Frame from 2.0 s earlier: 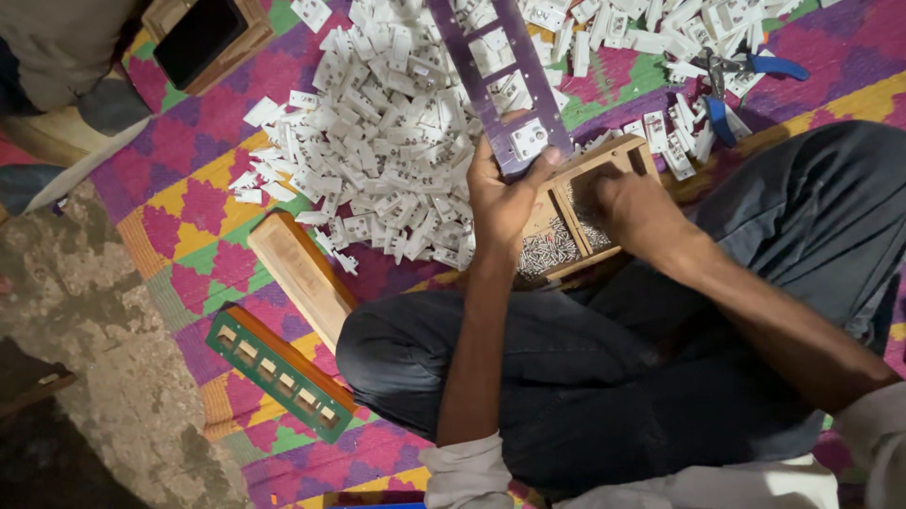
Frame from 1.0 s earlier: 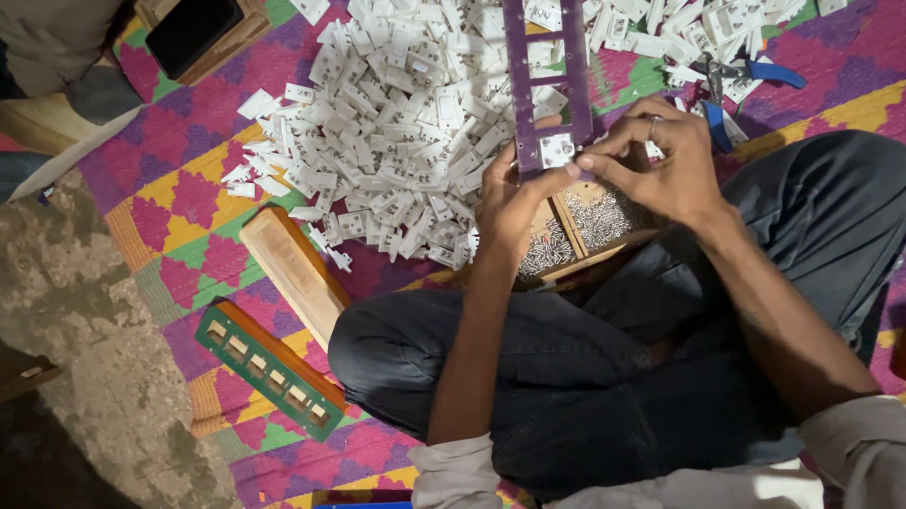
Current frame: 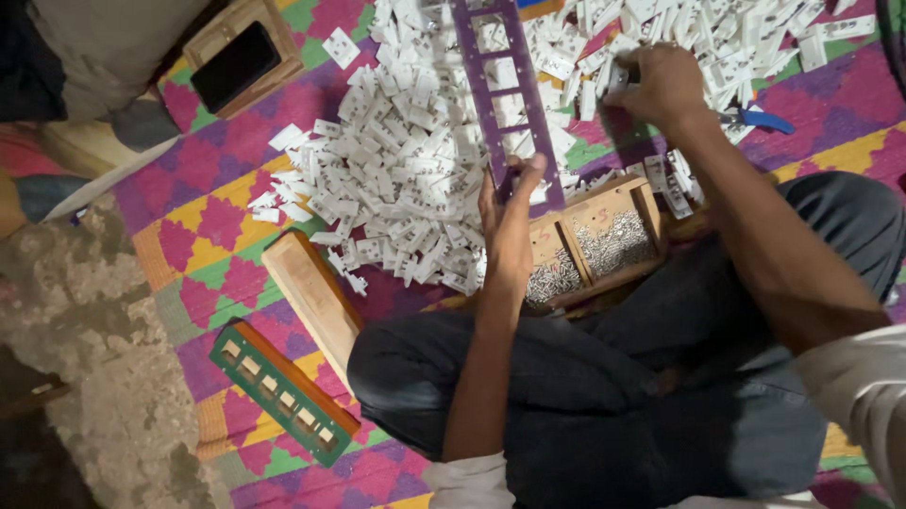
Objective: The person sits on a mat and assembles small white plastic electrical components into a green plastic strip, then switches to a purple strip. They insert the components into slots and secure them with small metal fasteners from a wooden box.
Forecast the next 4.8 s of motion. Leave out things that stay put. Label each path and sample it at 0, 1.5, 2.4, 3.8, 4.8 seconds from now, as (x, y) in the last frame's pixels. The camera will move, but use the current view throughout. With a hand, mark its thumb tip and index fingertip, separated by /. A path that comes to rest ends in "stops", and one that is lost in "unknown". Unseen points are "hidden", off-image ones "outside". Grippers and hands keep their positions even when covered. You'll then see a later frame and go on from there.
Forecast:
purple six-slot switchboard plate: (500, 73) (511, 93) (562, 94) (556, 109) (480, 101)
white square socket: (531, 184) (535, 198) hidden (564, 218) (523, 195)
white rectangular switch: hidden (527, 164) (553, 170) (558, 182) (507, 164)
left hand: (541, 173)/(524, 166) (550, 181)/(532, 152) (567, 185)/(557, 155) (568, 189)/(558, 166) (526, 172)/(505, 149)
right hand: (612, 92)/(626, 62) (559, 272)/(551, 271) (603, 159)/(611, 191) (584, 189)/(587, 183) (569, 103)/(599, 88)

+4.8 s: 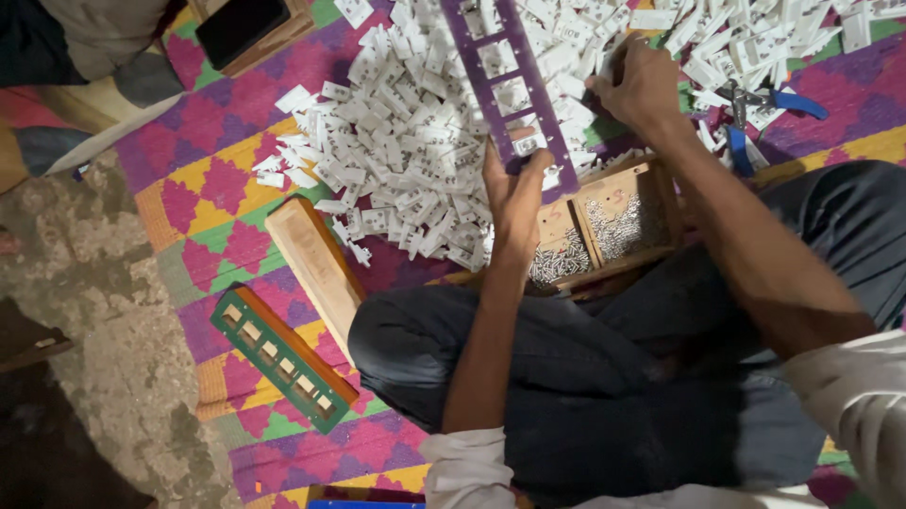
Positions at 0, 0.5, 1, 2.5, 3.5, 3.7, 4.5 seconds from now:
purple six-slot switchboard plate: (504, 76) (602, 83) (576, 77) (566, 79) (562, 97) (589, 102) (577, 99)
white square socket: (542, 177) (591, 207) (575, 193) (569, 191) (574, 199) (584, 209) (575, 204)
white rectangular switch: (528, 144) (592, 163) (573, 155) (567, 156) (568, 165) (582, 173) (575, 170)
white rectangular switch: hidden (640, 139) (573, 135) (567, 136) (567, 147) (584, 154) (576, 150)
left hand: (546, 153)/(527, 128) (598, 180)/(556, 128) (586, 174)/(574, 138) (579, 171)/(567, 135) (578, 178)/(554, 138) (595, 182)/(581, 145) (587, 187)/(580, 155)
right hand: (594, 85)/(626, 71) (643, 136)/(635, 122) (596, 246)/(589, 234) (624, 214)/(639, 202) (626, 196)/(626, 187) (622, 161)/(618, 151) (606, 171)/(618, 156)

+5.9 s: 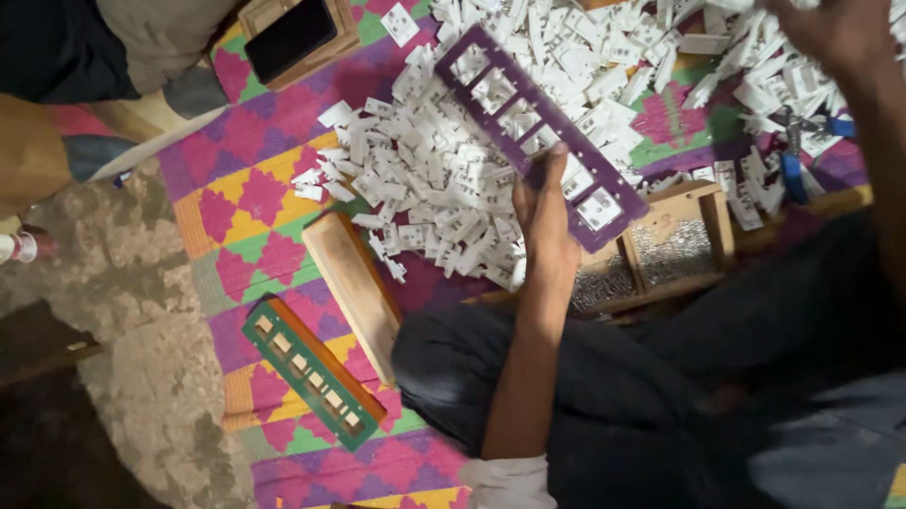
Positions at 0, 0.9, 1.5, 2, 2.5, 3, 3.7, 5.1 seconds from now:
purple six-slot switchboard plate: (531, 130) (585, 131) (642, 150) (654, 156) (575, 153) (603, 159) (628, 171) (611, 155)
white square socket: (599, 209) (610, 238) (633, 262) (634, 264) (614, 245) (621, 261) (628, 277) (605, 265)
white rectangular switch: (578, 184) (605, 205) (639, 228) (642, 231) (603, 217) (616, 227) (627, 244) (601, 232)
white rectangular switch: (568, 171) (612, 196) (643, 213) (621, 209) (601, 204) (617, 214) (626, 228) (600, 215)
white square socket: hidden (591, 151) (640, 173) (651, 177) (582, 170) (606, 177) (629, 190) (611, 176)
left hand: (562, 153)/(553, 150) (607, 172)/(591, 146) (655, 195)/(643, 166) (661, 200)/(654, 176) (605, 180)/(593, 163) (623, 194)/(617, 180) (641, 209)/(635, 195) (609, 195)/(610, 165)

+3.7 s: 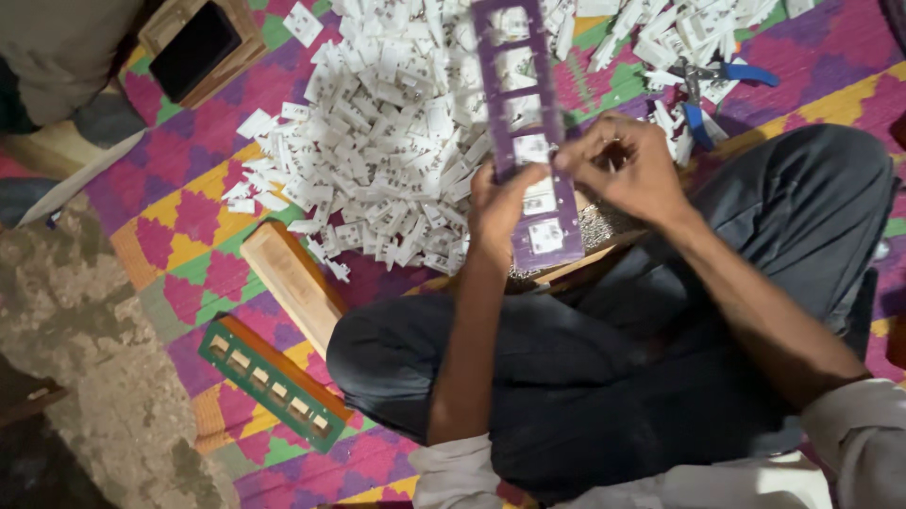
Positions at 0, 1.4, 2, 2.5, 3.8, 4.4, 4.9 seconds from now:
purple six-slot switchboard plate: (527, 131) (501, 116) (497, 133) (491, 140) (551, 152) (527, 152) (554, 162)
white square socket: (545, 236) (520, 227) (547, 228) (541, 233) (555, 257) (547, 250) (555, 262)
white rectangular switch: (539, 204) (512, 195) (528, 197) (524, 203) (553, 226) (539, 219) (554, 232)
white rectangular switch: (537, 188) (508, 178) (520, 181) (518, 187) (553, 207) (537, 201) (555, 214)
white square socket: (531, 150) (505, 136) (507, 150) (505, 159) (556, 175) (534, 170) (559, 183)
white square socket: hidden hidden hidden hidden (549, 127) (523, 129) (554, 141)
left hand: (545, 167)/(541, 154) (512, 158)/(511, 128) (499, 136)/(501, 111) (506, 140)/(489, 124) (557, 153)/(529, 108) (541, 154)/(524, 120) (570, 168)/(558, 132)
right hand: (563, 164)/(567, 158) (546, 155)/(565, 135) outside outside (586, 122)/(585, 91) (556, 233)/(536, 219) (588, 135)/(575, 145)

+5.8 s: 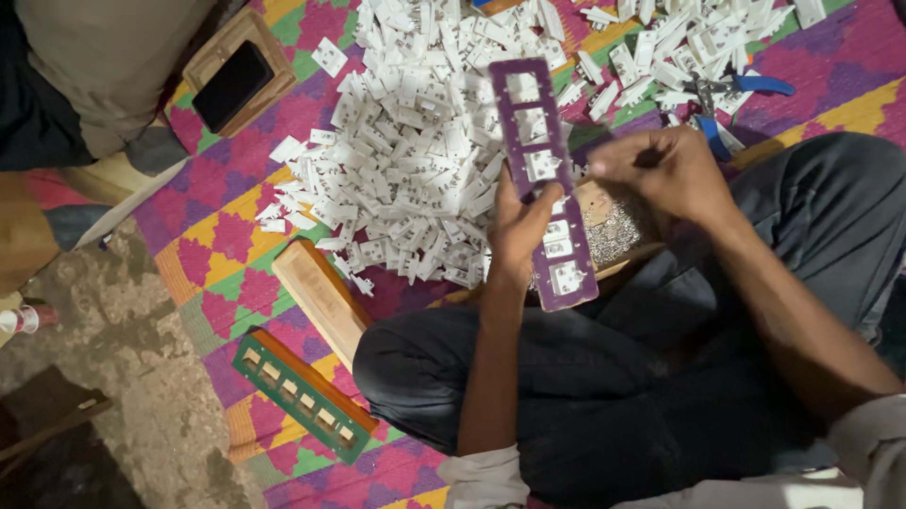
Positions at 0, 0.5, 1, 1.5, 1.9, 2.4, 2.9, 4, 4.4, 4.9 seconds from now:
purple six-slot switchboard plate: (546, 185) (555, 193) (546, 189) (527, 176) (528, 185) (568, 212) (540, 208) stops
white square socket: (566, 277) (562, 289) (562, 285) (562, 270) (572, 278) (565, 312) (565, 301) stops
white rectangular switch: (558, 247) (559, 259) (555, 254) (550, 240) (557, 248) (564, 282) (557, 271) stops
white rectangular switch: (555, 230) (559, 241) (553, 235) (544, 223) (549, 231) (564, 263) (553, 255) stops
white square socket: (555, 202) (561, 213) (551, 207) (536, 196) (536, 202) (566, 232) (546, 227) stops
white square socket: (542, 165) (555, 173) (542, 169) (520, 158) (521, 167) (570, 196) (538, 191) (547, 196) (531, 194) (540, 195)
white rectangular switch: hidden hidden hidden hidden hidden (559, 151) (524, 154) (533, 161) (515, 163) (525, 165)
left hand: (557, 185)/(538, 151) (566, 192)/(551, 157) (554, 186)/(536, 160) (541, 183)/(517, 142) (513, 151)/(521, 147) (565, 171)/(536, 132) (541, 169)/(529, 140) (549, 177)/(542, 153) (530, 175)/(516, 152) (540, 177)/(526, 153)
right hand: (600, 180)/(596, 172) (582, 176)/(581, 169) (566, 190)/(572, 170) (587, 108)/(591, 102) (590, 102)/(562, 73) (585, 150)/(570, 152) (542, 264)/(531, 249) (596, 178)/(607, 200) (613, 234)/(623, 222) (615, 217)/(620, 203)

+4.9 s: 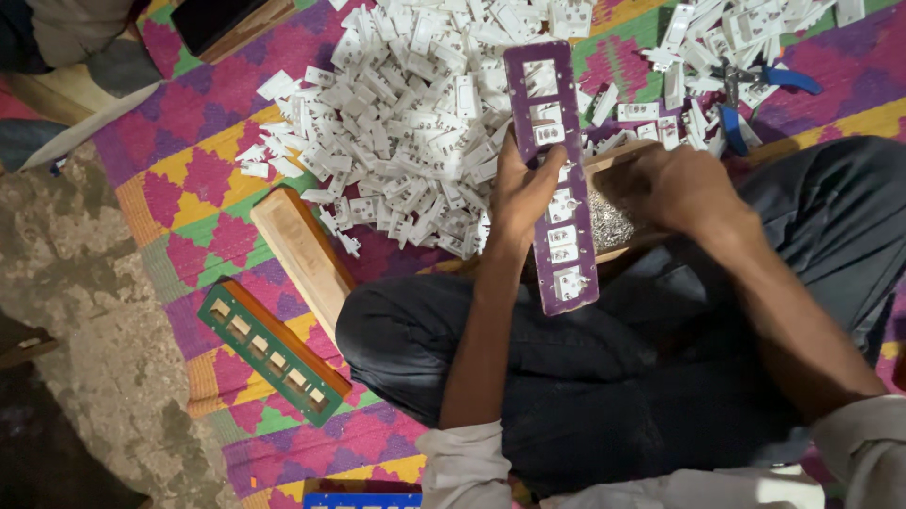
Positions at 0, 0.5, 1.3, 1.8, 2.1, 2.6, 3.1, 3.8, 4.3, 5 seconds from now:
purple six-slot switchboard plate: (556, 185) (565, 196) (566, 189) (552, 187) (546, 179) (580, 198) (559, 187) (576, 201) (573, 199) (548, 195)
white rectangular switch: (562, 238) (564, 243) (572, 243) (559, 237) (559, 228) (576, 251) (563, 239) (573, 252) (570, 248) (554, 245)
white square socket: (559, 205) (569, 216) (569, 209) (555, 206) (551, 198) (579, 218) (561, 207) (576, 221) (573, 219) (550, 216)
white square socket: (561, 168) (563, 170) (566, 172) (552, 170) (541, 163) (584, 180) (560, 170) (580, 184) (579, 184) (549, 182)
white rectangular switch: (549, 134) (568, 142) (557, 133) (538, 134) (526, 129) (581, 140) (550, 129) (576, 145) (576, 144) (537, 145)
white rectangular switch: hidden hidden hidden hidden hidden (582, 120) (546, 105) (576, 121) (577, 122) (534, 125)
left hand: (564, 149)/(552, 122) (580, 152)/(569, 128) (566, 150)/(554, 130) (555, 149)/(541, 119) (543, 142)/(529, 117) (589, 160)/(561, 111) (567, 149)/(540, 96) (588, 164)/(571, 118) (588, 166)/(567, 114) (556, 159)/(532, 114)
right hand: (632, 199)/(637, 186) (597, 145)/(590, 136) (585, 162)/(596, 136) (604, 157)/(609, 145) (636, 71)/(642, 48) (642, 88)/(618, 105) (576, 217)/(567, 202) (606, 127)/(614, 92) (620, 107)/(609, 88) (607, 207)/(608, 202)

